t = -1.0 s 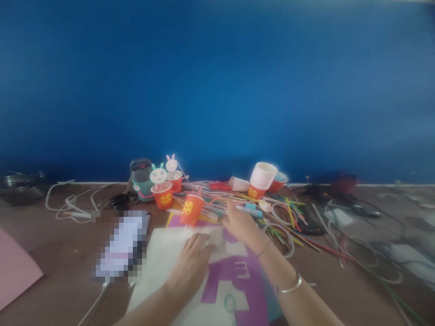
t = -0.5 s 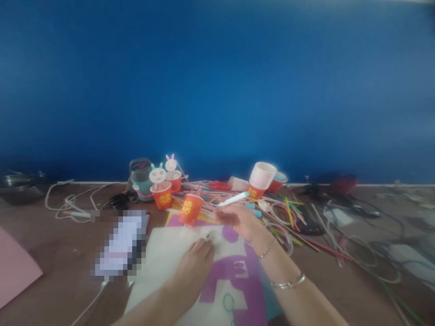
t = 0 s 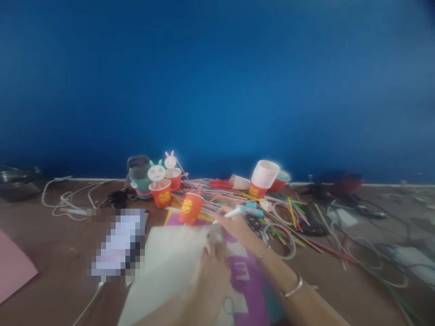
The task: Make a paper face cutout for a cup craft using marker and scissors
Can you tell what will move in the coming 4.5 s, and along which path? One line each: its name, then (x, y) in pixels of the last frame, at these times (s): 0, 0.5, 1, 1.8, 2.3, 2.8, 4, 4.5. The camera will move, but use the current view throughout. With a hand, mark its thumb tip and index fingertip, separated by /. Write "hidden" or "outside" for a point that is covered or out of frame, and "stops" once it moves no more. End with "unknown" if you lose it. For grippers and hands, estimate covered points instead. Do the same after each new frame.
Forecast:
white marker with teal end: (230, 215) (222, 211) (215, 214) (210, 215) (214, 215) (230, 220) (232, 249) (232, 249)
left hand: (216, 261)/(221, 248) (221, 260)/(222, 243) (226, 260)/(222, 247) (225, 261)/(222, 248) (224, 260)/(222, 247) (222, 260)/(222, 247) (217, 256)/(221, 244) unknown
right hand: (215, 215)/(220, 221) (214, 211)/(217, 219) (210, 213)/(214, 219) (207, 217)/(213, 222) (211, 215)/(216, 222) (222, 219)/(227, 229) (230, 259)/(219, 243) (239, 255)/(218, 240)

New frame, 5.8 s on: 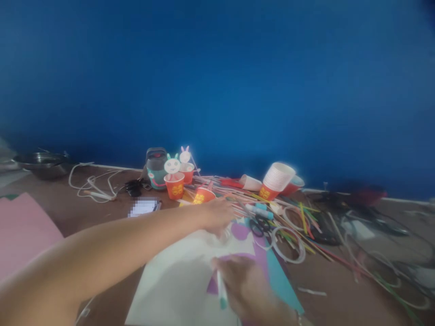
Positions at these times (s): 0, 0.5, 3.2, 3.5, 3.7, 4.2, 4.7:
white marker with teal end: (221, 285) (194, 260) (252, 252) (251, 262) (250, 270) (252, 248) (247, 250)
right hand: (227, 274)/(213, 264) (209, 264)/(195, 247) (243, 241)/(239, 245) unknown

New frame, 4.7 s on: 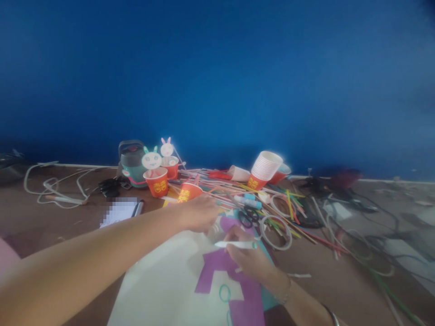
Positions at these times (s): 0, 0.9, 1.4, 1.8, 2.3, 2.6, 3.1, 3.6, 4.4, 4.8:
white marker with teal end: (236, 244) (241, 232) (243, 228) (226, 274) (208, 269) (208, 267) (208, 266) (209, 267) (230, 254) (235, 248)
right hand: (229, 248)/(228, 247) (235, 235)/(234, 236) (234, 229)/(237, 232) (222, 268)/(215, 268) (210, 258)/(204, 268) (212, 259)/(204, 267) (211, 260)/(204, 267) (211, 258)/(204, 263) (224, 252)/(224, 258) (227, 248)/(227, 252)

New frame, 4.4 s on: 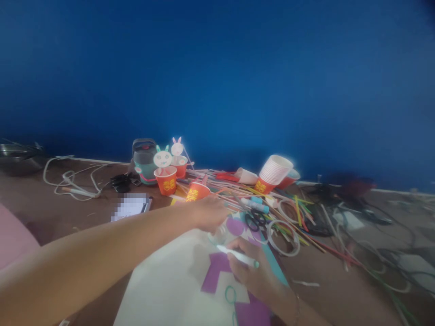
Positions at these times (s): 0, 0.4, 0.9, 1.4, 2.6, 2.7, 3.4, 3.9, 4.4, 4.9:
white marker with teal end: (238, 256) (242, 250) (246, 242) (233, 234) (230, 225) (230, 225) (205, 215) (201, 216) (201, 215) (202, 212)
left hand: (214, 233)/(213, 228) (215, 232)/(214, 229) (215, 232)/(213, 228) (216, 226)/(215, 227) (217, 261)/(227, 236) (218, 262)/(227, 237) (225, 266)/(229, 240) (225, 267)/(228, 240) (225, 270)/(229, 242) (224, 270)/(229, 242)
right hand: (231, 253)/(231, 260) (234, 249)/(234, 254) (239, 243)/(240, 246) (224, 238)/(224, 226) (231, 235)/(220, 224) (232, 236)/(222, 222) (199, 215)/(212, 230) (195, 222)/(207, 231) (195, 221)/(205, 230) (196, 216)/(206, 227)

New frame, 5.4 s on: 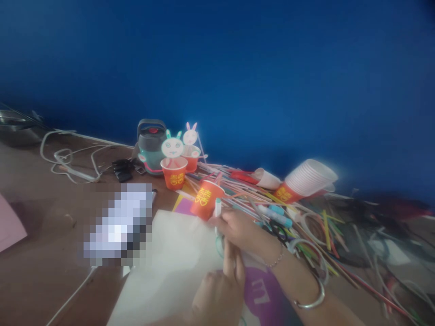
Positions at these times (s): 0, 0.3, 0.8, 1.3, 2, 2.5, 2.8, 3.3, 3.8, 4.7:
white marker with teal end: (217, 216) (221, 214) (228, 214) (261, 228) (282, 237) (280, 248) (292, 248) (301, 254) (306, 262) (302, 261)
small translucent tape roll: (226, 244) (226, 244) (226, 244) (226, 244) (239, 257) (218, 242) (205, 260) (220, 268) (249, 260) (250, 257)
left hand: (231, 282)/(238, 251) (228, 282)/(241, 252) (226, 281)/(241, 252) (220, 281)/(238, 252) (233, 240)/(237, 213) (219, 257)/(230, 231) (208, 279)/(216, 245) (212, 280)/(223, 248) (241, 272)/(254, 248) (243, 269)/(249, 234)
right hand: (210, 217)/(223, 231) (214, 216)/(224, 231) (222, 214)/(227, 229) (251, 230)/(242, 228) (265, 246)/(267, 223) (267, 243)/(263, 232) (283, 235)/(270, 226) (291, 239)/(282, 236) (299, 246)/(282, 236) (292, 244)/(277, 240)

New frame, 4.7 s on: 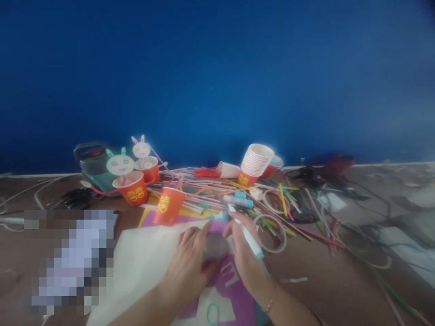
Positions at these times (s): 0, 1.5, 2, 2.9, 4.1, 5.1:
white marker with teal end: (247, 235) (234, 236) (239, 234) (238, 233) (226, 246) (224, 244)
left hand: (213, 259)/(212, 225) (222, 260)/(215, 239) (223, 259)/(216, 237) (222, 259)/(216, 236) (216, 262)/(215, 241) (217, 259)/(215, 241)
right hand: (237, 223)/(229, 224) (225, 232)/(225, 242) (229, 230)/(229, 238) (228, 230)/(228, 238) (218, 242)/(220, 249) (215, 239)/(216, 248)

